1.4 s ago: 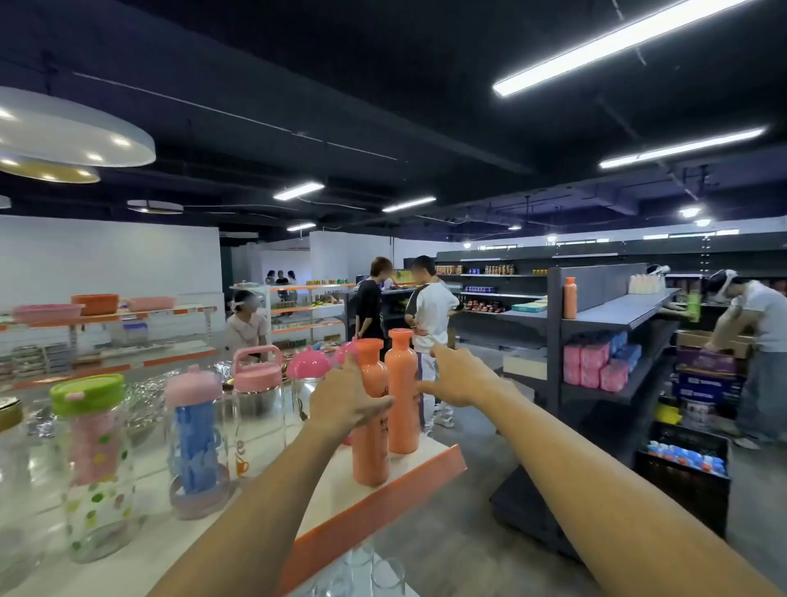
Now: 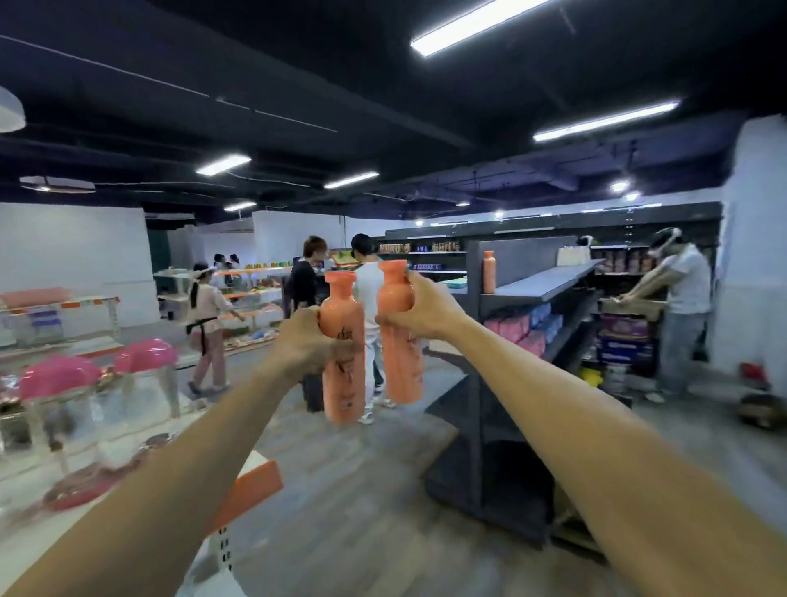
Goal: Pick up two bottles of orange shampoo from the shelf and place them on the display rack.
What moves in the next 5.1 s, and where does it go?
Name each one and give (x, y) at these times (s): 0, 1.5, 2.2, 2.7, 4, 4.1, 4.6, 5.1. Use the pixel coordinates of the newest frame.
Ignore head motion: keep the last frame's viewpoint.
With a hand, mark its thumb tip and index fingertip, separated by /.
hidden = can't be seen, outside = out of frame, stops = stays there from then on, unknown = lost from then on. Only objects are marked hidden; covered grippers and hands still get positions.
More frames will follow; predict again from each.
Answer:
orange shampoo bottle: (343, 351) (637, 588) (625, 497) (624, 450) (682, 399) (679, 389) (635, 377) (632, 377)
orange shampoo bottle: (400, 332) outside (677, 525) (661, 462) (710, 400) (707, 388) (647, 378) (635, 373)
left hand: (359, 349)/(345, 337) (654, 584)/(650, 577) (637, 492)/(630, 490) (634, 444)/(629, 447) (688, 394)/(683, 395) (685, 385)/(678, 386) (634, 371)/(626, 375) (630, 373)/(623, 375)
right hand: (372, 319)/(396, 283) (665, 580)/outside (659, 496)/(681, 506) (650, 440)/(667, 450) (698, 386)/(709, 391) (694, 377)/(705, 381) (635, 367)/(633, 367) (627, 363)/(621, 363)

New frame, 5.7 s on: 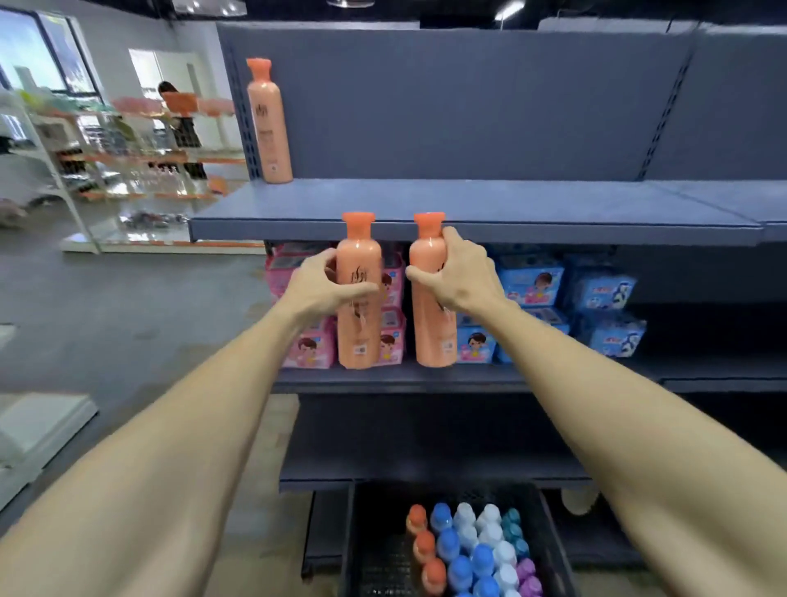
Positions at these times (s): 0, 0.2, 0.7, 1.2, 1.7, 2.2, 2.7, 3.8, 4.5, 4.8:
orange shampoo bottle: (358, 293) (346, 202) (291, 133) (243, 125) (254, 121) (253, 123) (257, 126) (254, 115) stops
orange shampoo bottle: (433, 293) (425, 198) (376, 124) (288, 119) (294, 113) stops
left hand: (379, 289)/(359, 267) (367, 195)/(347, 172) (311, 116)/(274, 86) (251, 112)/(226, 92) (257, 111)/(240, 94) (255, 117)/(243, 96) (259, 120)/(243, 101) (265, 153)/(250, 122) (323, 179)/(320, 155) (350, 264)/(352, 247)
right hand: (409, 269)/(436, 256) (401, 170)/(433, 157) (350, 96)/(389, 69) (270, 95)/(302, 76) (278, 92)/(307, 72) (278, 111)/(302, 76) (289, 129)/(308, 115) (331, 158)/(338, 139) (369, 194)/(378, 168) (389, 269)/(397, 247)

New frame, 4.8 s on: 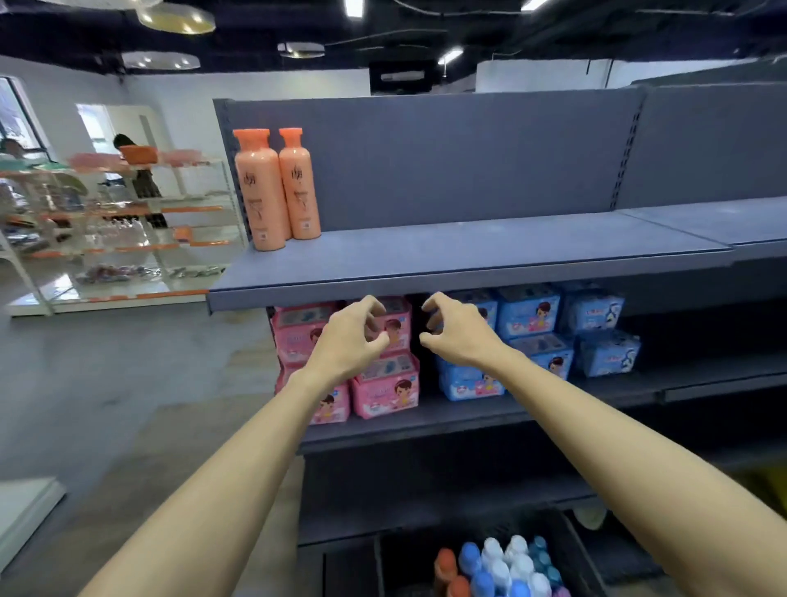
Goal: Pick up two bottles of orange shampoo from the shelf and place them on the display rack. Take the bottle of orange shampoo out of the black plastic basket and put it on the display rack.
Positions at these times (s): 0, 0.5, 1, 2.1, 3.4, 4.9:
orange shampoo bottle: hidden outside outside (468, 593) (454, 252) (417, 205)
orange shampoo bottle: hidden outside outside outside (501, 245) (463, 200)
left hand: (385, 335)/(384, 318) (458, 495)/(451, 479) outside outside/(468, 570) (452, 179)/(447, 169) (431, 236)/(399, 238)
right hand: (422, 335)/(425, 312) (497, 483)/(493, 460) outside outside (494, 175)/(488, 166) (445, 236)/(464, 224)

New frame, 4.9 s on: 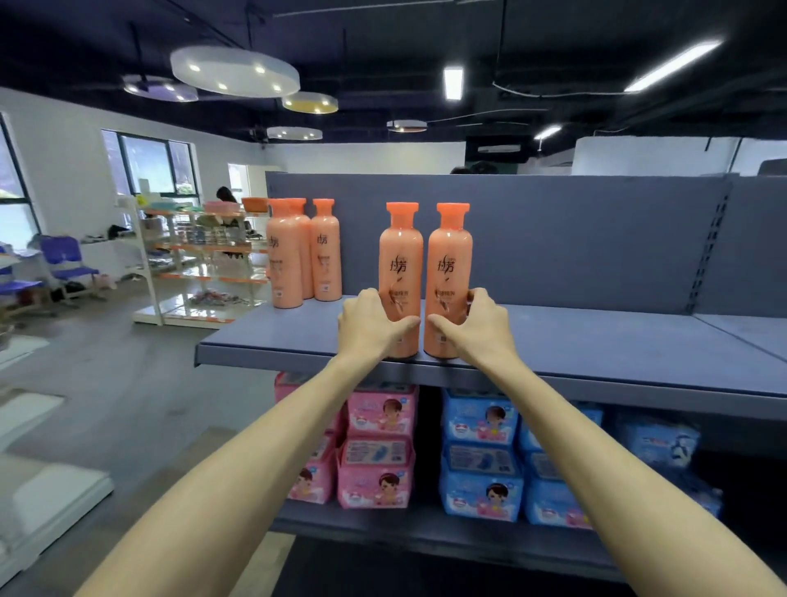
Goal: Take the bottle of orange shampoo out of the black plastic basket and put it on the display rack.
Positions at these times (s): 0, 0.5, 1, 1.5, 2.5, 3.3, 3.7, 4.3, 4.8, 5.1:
orange shampoo bottle: (400, 281) (306, 277) (278, 267) (282, 265) (274, 259) stops
orange shampoo bottle: (448, 281) (372, 274) (326, 260) (323, 258) stops
orange shampoo bottle: outside outside outside outside outside outside outside outside outside (411, 559)
orange shampoo bottle: outside outside outside outside outside outside outside outside outside (451, 580)
left hand: (417, 314)/(384, 311) (317, 306)/(293, 302) (276, 290)/(259, 284) (277, 288)/(258, 281) (291, 299)/(274, 276) outside/(460, 595) outside outside outside (421, 515)/(437, 481)
right hand: (432, 316)/(460, 304) (356, 302)/(380, 294) (307, 283)/(329, 276) (301, 278)/(321, 273) (319, 300)/(353, 284) outside outside outside outside (454, 531)/(456, 509)

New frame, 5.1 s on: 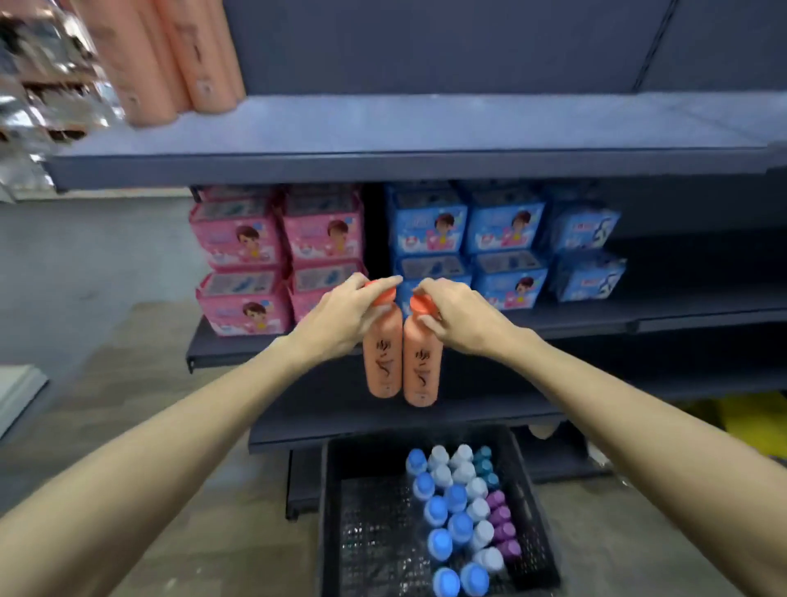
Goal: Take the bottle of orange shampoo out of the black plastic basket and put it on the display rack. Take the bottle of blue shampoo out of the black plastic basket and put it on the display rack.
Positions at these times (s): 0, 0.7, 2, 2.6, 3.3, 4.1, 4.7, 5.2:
orange shampoo bottle: (382, 342) (318, 12) (313, 11) (125, 20) (80, 14) (73, 15) stops
orange shampoo bottle: (422, 350) outside (396, 12) (220, 11) (165, 7) stops
left hand: (389, 304)/(400, 273) outside (341, 66)/(297, 59) (161, 71)/(117, 56) (106, 66)/(68, 55) (83, 70)/(34, 33) (364, 106)/(351, 88) (431, 370)/(423, 356)
right hand: (421, 313)/(420, 296) outside (372, 69)/(410, 44) (200, 62)/(237, 42) (144, 51)/(177, 35) (139, 57)/(182, 42) (387, 95)/(407, 69) (477, 368)/(486, 348)

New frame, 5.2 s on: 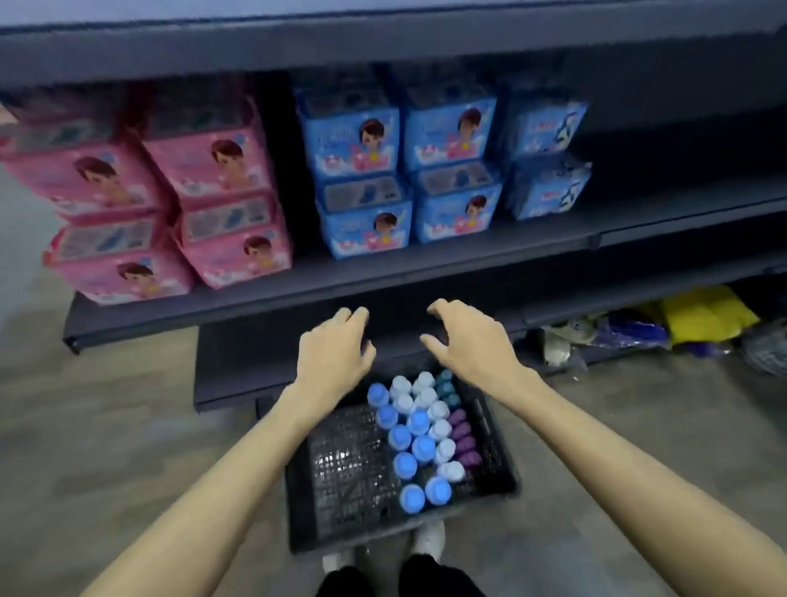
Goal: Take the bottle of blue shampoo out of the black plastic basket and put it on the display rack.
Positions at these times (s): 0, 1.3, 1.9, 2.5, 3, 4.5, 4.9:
blue shampoo bottle: (412, 499) (411, 508) (352, 452) (240, 354) hidden hidden outside
blue shampoo bottle: (438, 491) (431, 492) (430, 446) (354, 337) hidden hidden outside
left hand: (370, 343)/(360, 328) (411, 523)/(410, 497) (356, 465)/(349, 440) (290, 291)/(300, 248) outside outside outside
right hand: (421, 335)/(430, 311) (434, 504)/(438, 482) (426, 440)/(439, 425) (365, 265)/(406, 260) outside outside outside

